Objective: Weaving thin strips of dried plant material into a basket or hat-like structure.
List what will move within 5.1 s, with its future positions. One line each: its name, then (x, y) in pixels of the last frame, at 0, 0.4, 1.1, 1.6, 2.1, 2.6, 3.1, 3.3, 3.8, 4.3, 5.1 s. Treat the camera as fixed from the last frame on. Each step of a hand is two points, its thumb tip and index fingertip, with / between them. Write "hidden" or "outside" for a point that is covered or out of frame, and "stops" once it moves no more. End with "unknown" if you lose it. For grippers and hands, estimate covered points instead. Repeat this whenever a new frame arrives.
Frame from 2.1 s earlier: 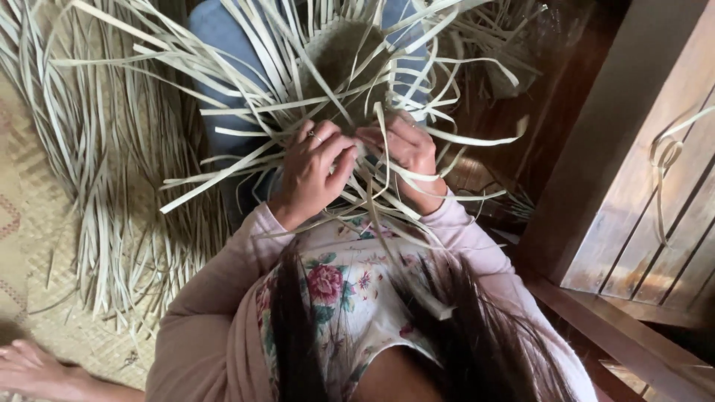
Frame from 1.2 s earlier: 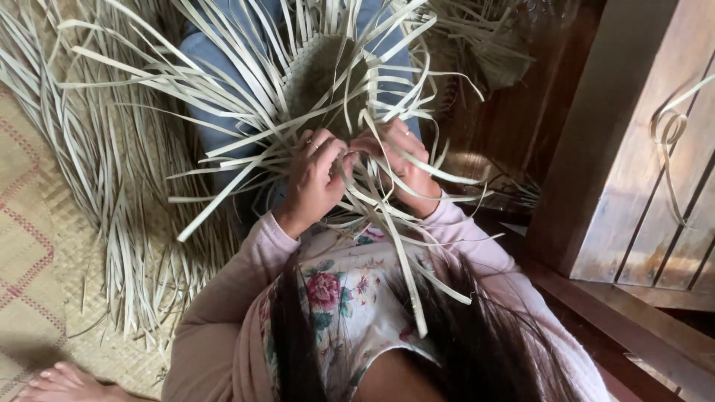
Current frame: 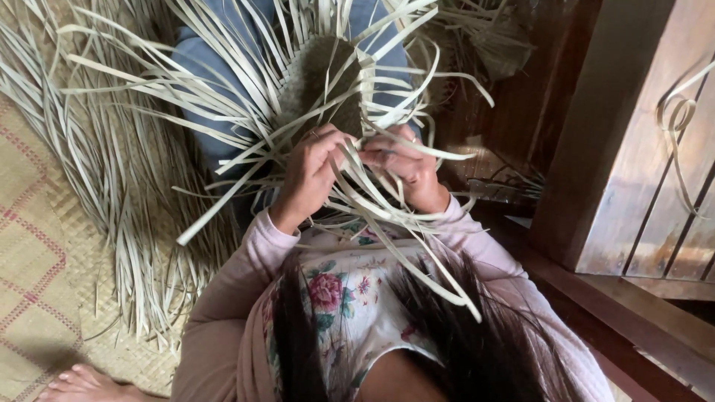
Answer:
partly woven straw basket with loose strip ends: (324, 94) (327, 99) (326, 95) (324, 87) (318, 85) (312, 80) (314, 77) (317, 73) (316, 71) (316, 72) (309, 76)
left hand: (343, 148)/(348, 152) (354, 154)/(357, 155) (353, 143)/(356, 147) (361, 116)/(359, 124) (375, 110)/(380, 99) (349, 100)/(369, 73) (377, 49)/(376, 54) outside/(297, 8) (272, 69)/(268, 64) (338, 155)/(342, 144) (313, 122)/(308, 120)
right hand: (369, 158)/(357, 155) (379, 154)/(365, 141) (371, 147)/(379, 138) (342, 189)/(348, 182) (375, 188)/(345, 173) (377, 168)/(354, 154) (400, 145)/(373, 146) (390, 135)/(381, 124) (362, 156)/(387, 80) (352, 151)/(348, 109) (343, 163)/(330, 107)

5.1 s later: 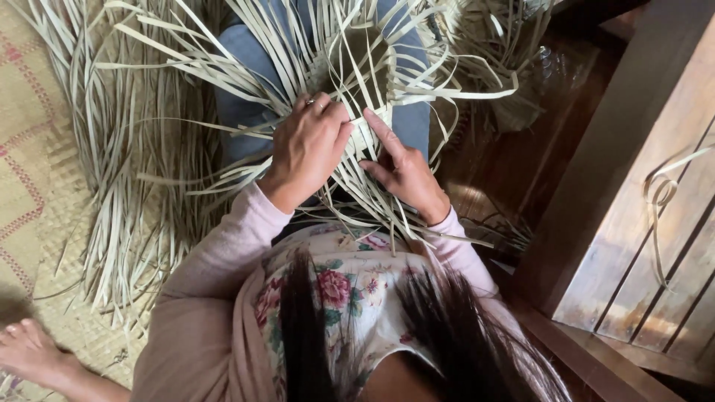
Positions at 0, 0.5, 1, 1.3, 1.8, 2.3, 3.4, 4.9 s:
partly woven straw basket with loose strip ends: (355, 83) (351, 82) (347, 79) (342, 69) (369, 75) (360, 86) (352, 85) (366, 87)
left hand: (347, 125)/(343, 122) (345, 130)/(337, 132) (350, 131)/(341, 142) (335, 120)/(333, 122) (371, 140)/(366, 137) (373, 153)/(361, 139) (349, 137)/(346, 132) (369, 147)/(372, 153)
right hand: (364, 170)/(369, 114) (359, 171)/(366, 114) (431, 187)/(426, 139) (405, 230)/(389, 207) (399, 181)/(406, 161) (372, 180)/(400, 162) (447, 232)/(447, 206) (383, 162)/(384, 168)

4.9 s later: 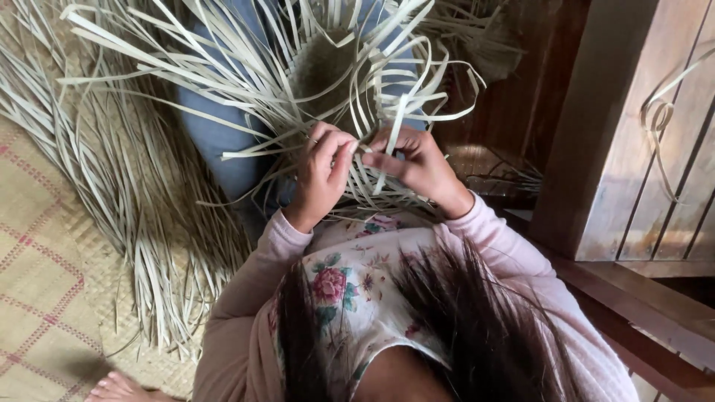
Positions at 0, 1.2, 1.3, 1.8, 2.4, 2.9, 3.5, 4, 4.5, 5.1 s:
left hand: (352, 143)/(356, 149) (363, 146)/(353, 161) (361, 148)/(355, 162) (359, 155)/(356, 159) (362, 138)/(357, 146) (362, 149)/(365, 153) (364, 138)/(357, 147) (374, 125)/(355, 144) (369, 121)/(361, 139) (373, 105)/(356, 134)
right hand: (365, 157)/(369, 162) (367, 166)/(378, 167) (370, 160)/(375, 160) (373, 146)/(373, 134) (385, 161)/(396, 162) (384, 144)/(378, 137) (389, 157)/(399, 150) (469, 156)/(509, 168) (392, 113)/(399, 110) (373, 155)/(378, 164)

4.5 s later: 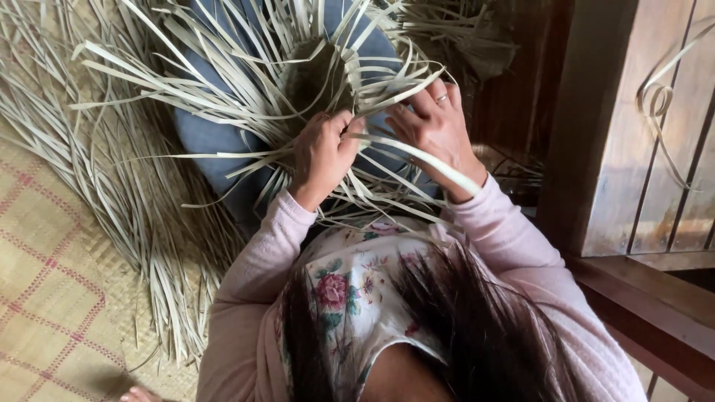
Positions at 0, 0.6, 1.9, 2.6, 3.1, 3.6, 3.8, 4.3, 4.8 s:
partly woven straw basket with loose strip ends: (317, 88) (317, 86) (308, 94) stops
left hand: (360, 121)/(354, 139) (362, 105)/(348, 135) (288, 152)/(291, 150) (315, 152)/(313, 151) (311, 156)/(313, 146) (311, 149)/(313, 161) (313, 150)/(313, 162) (316, 132)/(315, 152) (329, 149)/(322, 150)
right hand: (379, 111)/(385, 108) (362, 154)/(369, 163) (335, 160)/(330, 132) (329, 165)/(331, 147) (329, 166)/(318, 136) (333, 166)/(320, 135) (334, 163)/(325, 135) (332, 160)/(326, 131) (343, 159)/(330, 126)

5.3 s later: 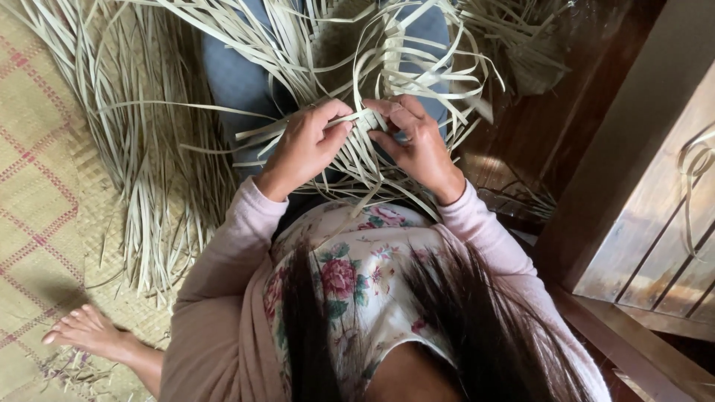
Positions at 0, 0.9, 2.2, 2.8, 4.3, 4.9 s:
partly woven straw basket with loose strip ends: (346, 63) (350, 61) (363, 66) (368, 65) (366, 65) (363, 63)
left hand: (350, 127)/(353, 123) (358, 124)/(356, 123) (367, 125)/(372, 127) (376, 134)/(376, 143) (382, 123)/(385, 132) (383, 115)/(389, 122)
right hand: (366, 133)/(367, 104) (361, 137)/(372, 103) (384, 155)/(390, 156) (396, 128)/(402, 135) (421, 117)/(418, 109) (405, 139)/(406, 138)

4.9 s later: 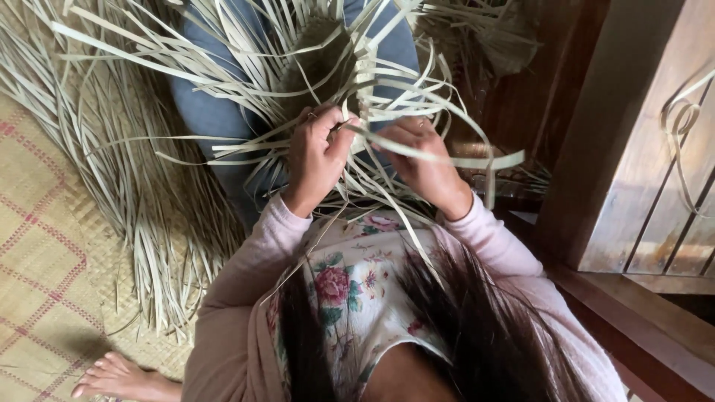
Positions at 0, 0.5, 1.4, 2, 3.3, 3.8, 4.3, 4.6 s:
left hand: (351, 123)/(358, 129) (357, 124)/(357, 134) (361, 121)/(354, 116) (283, 125)/(322, 144) (331, 135)/(340, 144) (339, 138)/(344, 139) (340, 135)/(347, 139) (355, 140)/(350, 146)
right hand: (375, 143)/(377, 142) (412, 117)/(392, 110) (381, 138)/(383, 158) (353, 151)/(352, 110) (361, 150)/(353, 136) (355, 131)/(347, 122) (353, 152)/(350, 148) (353, 136)/(358, 113)

